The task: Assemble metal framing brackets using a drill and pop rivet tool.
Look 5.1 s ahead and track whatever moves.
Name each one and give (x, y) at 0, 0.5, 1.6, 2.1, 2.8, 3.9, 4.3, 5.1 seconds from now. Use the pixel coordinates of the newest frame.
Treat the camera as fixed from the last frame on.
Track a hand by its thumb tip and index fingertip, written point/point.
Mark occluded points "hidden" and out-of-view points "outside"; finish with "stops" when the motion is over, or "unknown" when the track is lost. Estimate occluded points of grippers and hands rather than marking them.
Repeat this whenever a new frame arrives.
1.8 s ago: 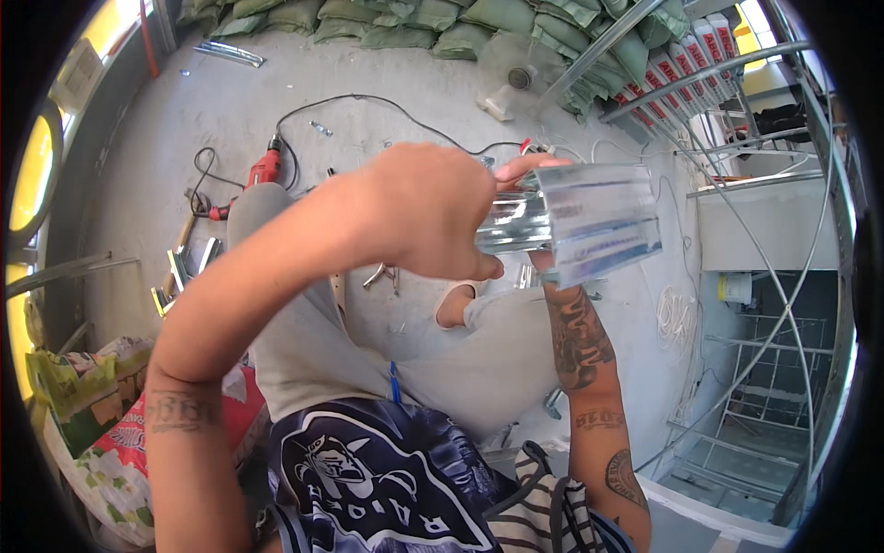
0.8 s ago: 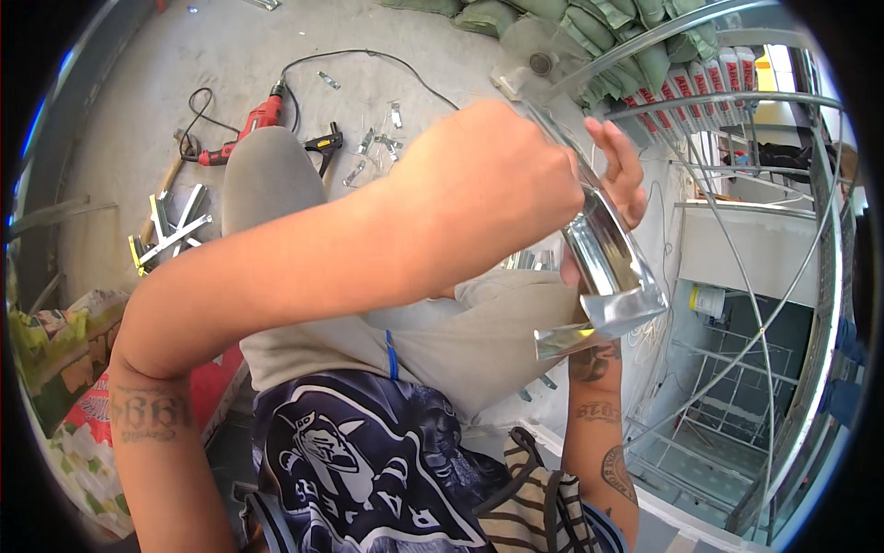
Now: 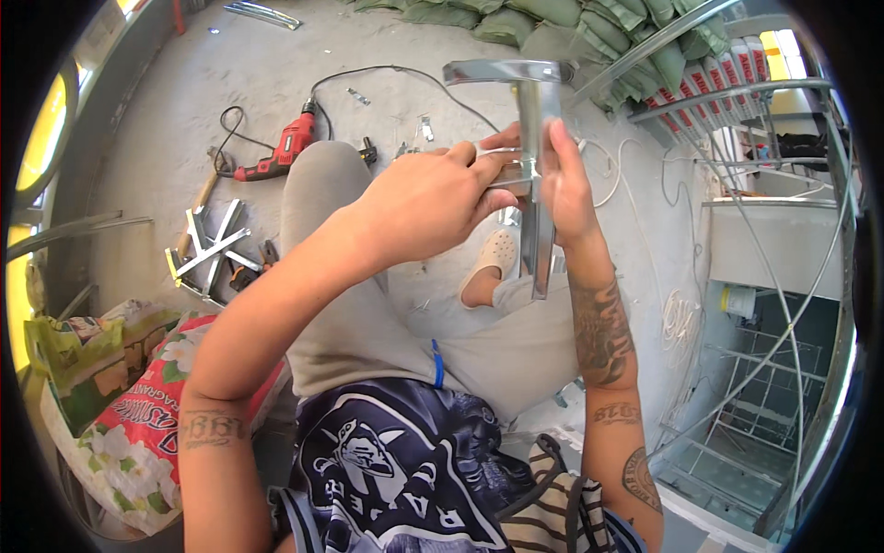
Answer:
galvanized metal bracket assembly: (536, 152) (457, 93) (359, 52) (368, 57) (390, 65) (579, 109) (593, 145) (605, 186)
left hand: (499, 204)/(502, 154) (456, 163)/(452, 132) (426, 110)/(422, 98) (431, 105)/(403, 90) (439, 102)/(418, 93) (559, 130)/(594, 160) (575, 157)/(593, 186) (592, 222)/(601, 233)
right hand: (572, 122)/(511, 134) (471, 73)/(469, 106) (355, 52)/(396, 67) (363, 53)/(390, 69) (384, 49)/(394, 61) (648, 78)/(542, 67) (648, 131)/(551, 110) (664, 185)/(581, 146)

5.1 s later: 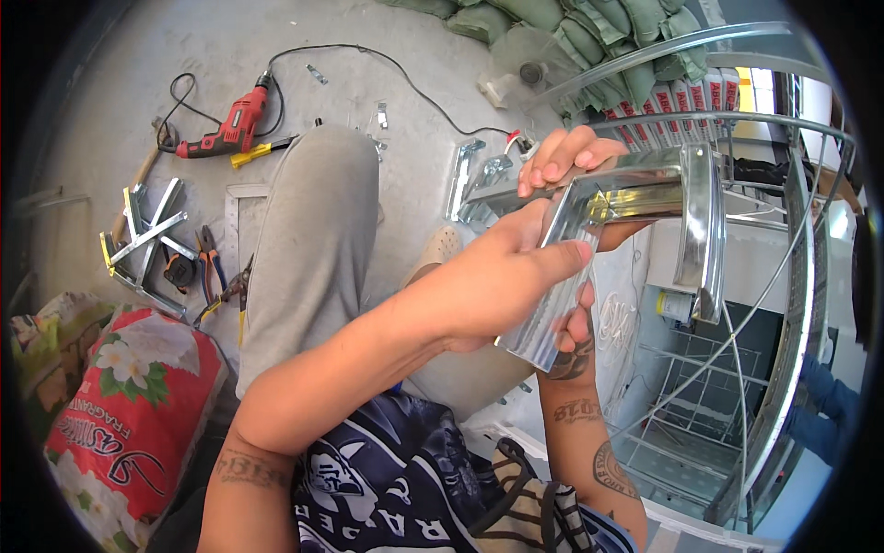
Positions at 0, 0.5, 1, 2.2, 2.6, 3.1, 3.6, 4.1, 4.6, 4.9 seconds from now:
galvanized metal bracket assembly: (601, 207) (551, 194) (479, 47) (366, 36) (358, 35) (344, 33) (385, 45) (399, 54) stops
locking C-clamp pliers: (384, 222) (384, 222) (384, 222) (384, 222) (384, 222) (359, 218) (361, 224) (363, 226) (465, 228) (448, 197)
left hand: (587, 244)/(588, 253) (529, 215)/(541, 240) (478, 106)/(444, 105) (410, 101)/(391, 78) (389, 105)/(361, 78) (395, 244)/(374, 233) (344, 249)/(324, 230) (347, 253)/(328, 236) (461, 248)/(458, 239) (447, 221)/(457, 206)
right hand: (657, 214)/(581, 163) (588, 187)/(523, 158) (500, 6)/(458, 54) (383, 27)/(399, 59) (368, 25)/(381, 47) (369, 29)/(385, 43) (412, 37)/(417, 66) (423, 40)/(425, 74) (407, 34)/(423, 65) (402, 32)/(421, 58)

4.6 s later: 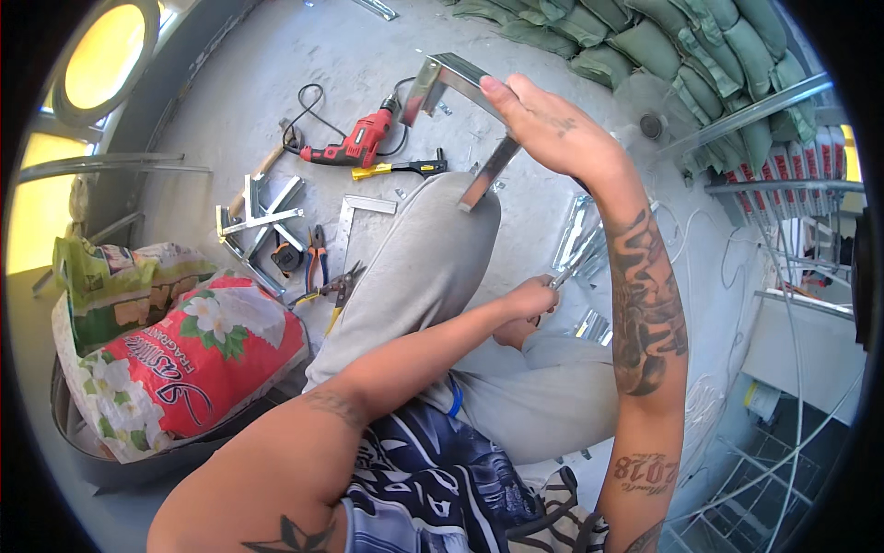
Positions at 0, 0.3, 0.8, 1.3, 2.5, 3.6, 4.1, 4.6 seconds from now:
galvanized metal bracket assembly: (483, 104) (482, 102) (494, 98) (505, 98) (503, 97) (510, 98) (504, 99) (500, 128)
locking C-clamp pliers: (559, 278) (536, 248) (532, 204) (543, 178) (538, 161) (529, 168) (532, 162) (512, 150)
left hand: (550, 298)/(551, 288) (527, 273)/(543, 258) (505, 230)/(540, 232) (521, 207)/(543, 200) (508, 197)/(542, 189) (498, 200)/(537, 194) (504, 198)/(534, 189) (483, 170)/(540, 186)
right hand: (484, 83)/(512, 111) (476, 82)/(508, 104) (486, 68)/(515, 96) (496, 67)/(524, 100) (486, 64)/(510, 80) (489, 67)/(520, 66) (485, 62)/(513, 58) (487, 48)/(497, 76)

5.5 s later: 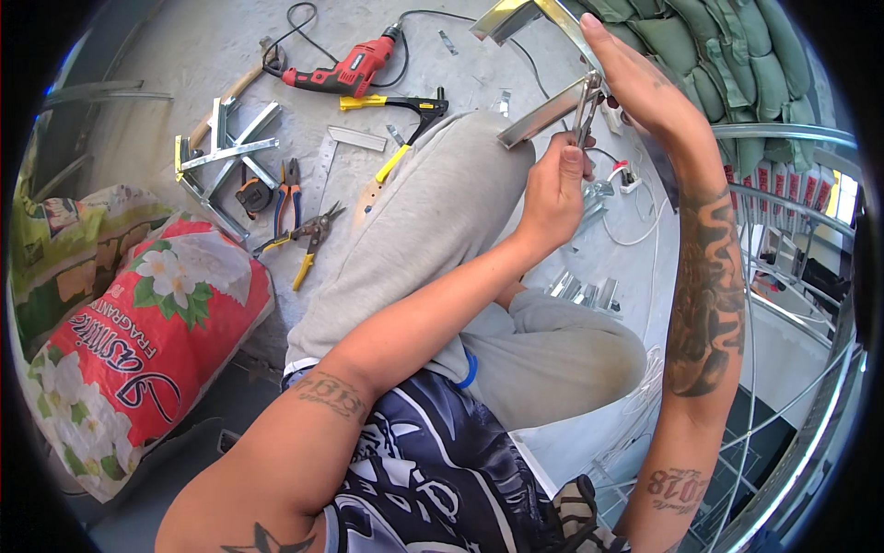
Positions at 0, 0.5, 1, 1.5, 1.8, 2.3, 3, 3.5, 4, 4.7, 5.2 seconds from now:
galvanized metal bracket assembly: (587, 66) (571, 61) (575, 61) (768, 257) (802, 432) (781, 277) (720, 230) (738, 245) (709, 216) (559, 151) (520, 180)
locking C-clamp pliers: (586, 118) (579, 123) (577, 125) (727, 325) (712, 380) (719, 321) (654, 318) (676, 342) (653, 317) (564, 208) (529, 218)
left hand: (572, 146)/(582, 152) (575, 153)/(577, 164) (575, 152)/(582, 171) (681, 306)/(709, 264) (689, 376)/(720, 366) (676, 323)/(685, 282) (650, 311)/(654, 250) (653, 323)/(668, 275) (642, 295)/(645, 262) (561, 194)/(549, 178) (520, 289)/(513, 239)
right hand: (580, 20)/(580, 40) (583, 21)/(584, 56) (586, 23)/(597, 66) (811, 325)/(795, 206) (799, 442)/(836, 402) (813, 329)/(800, 242) (760, 256)/(697, 224) (787, 296)/(716, 270) (760, 234)/(696, 246) (511, 232)/(553, 210) (492, 213)/(499, 206)

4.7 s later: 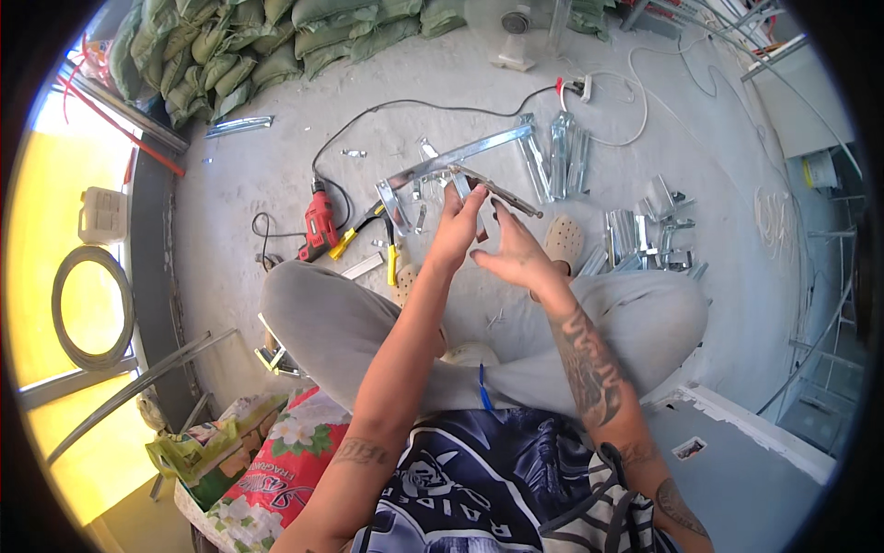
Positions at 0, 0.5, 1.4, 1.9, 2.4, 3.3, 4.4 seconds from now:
galvanized metal bracket assembly: (449, 163) (488, 189) (465, 230) (455, 229) (451, 228) stops
locking C-clamp pliers: (500, 194) (526, 208) (500, 221) (484, 217) (480, 216) (478, 215) (473, 211)
red corded drill: (319, 224) (319, 224) (319, 223) (328, 199) (427, 203) (439, 203) (445, 203)
left hand: (479, 191)/(471, 184) (513, 289)/(489, 252) (327, 262)/(306, 217) (317, 233)/(315, 189) (406, 225)/(419, 191) (424, 224)/(435, 191) (437, 223)/(441, 191)
right hand: (477, 252)/(497, 203) (489, 234)/(494, 222) (494, 239)/(491, 228) (476, 233)/(472, 225) (475, 228)/(474, 226) stops

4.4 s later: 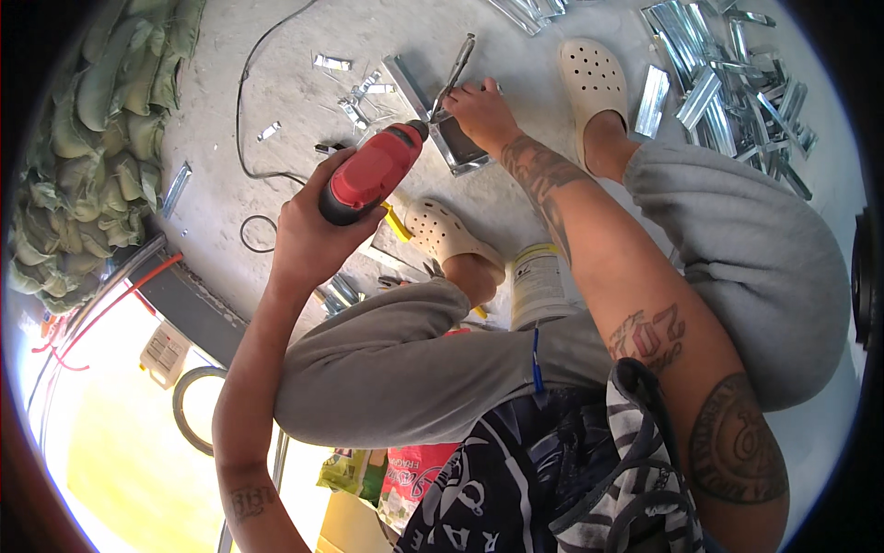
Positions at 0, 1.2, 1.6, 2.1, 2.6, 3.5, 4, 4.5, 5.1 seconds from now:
galvanized metal bracket assembly: (431, 120) (431, 122) (434, 116) (439, 111) (443, 143) stops
locking C-clamp pliers: (453, 73) (454, 78) (448, 77) (434, 100) (406, 127) stops
red corded drill: (373, 170) (375, 167) (368, 177) (289, 220) (289, 215) (256, 273) stops
black pop rivet tool with yellow handles: (391, 218) (391, 218) (391, 218) (391, 218) (391, 218) (315, 217) (281, 281) (284, 274) (287, 273)
small pop rivet: hidden hidden hidden hidden (556, 207) (335, 136) (288, 202) stops
left hand: (380, 210)/(357, 153) (382, 201)/(354, 152) (375, 221)/(366, 157) (307, 262)/(284, 200) (320, 231)/(292, 206) (322, 224)/(311, 212) (301, 267)/(285, 253) stops
right hand: (458, 108)/(451, 106) (458, 111)/(451, 109) (459, 107)/(452, 105) (482, 105)/(470, 99) (554, 198)/(576, 196) (336, 133)/(335, 127) (282, 186)/(279, 176) stops

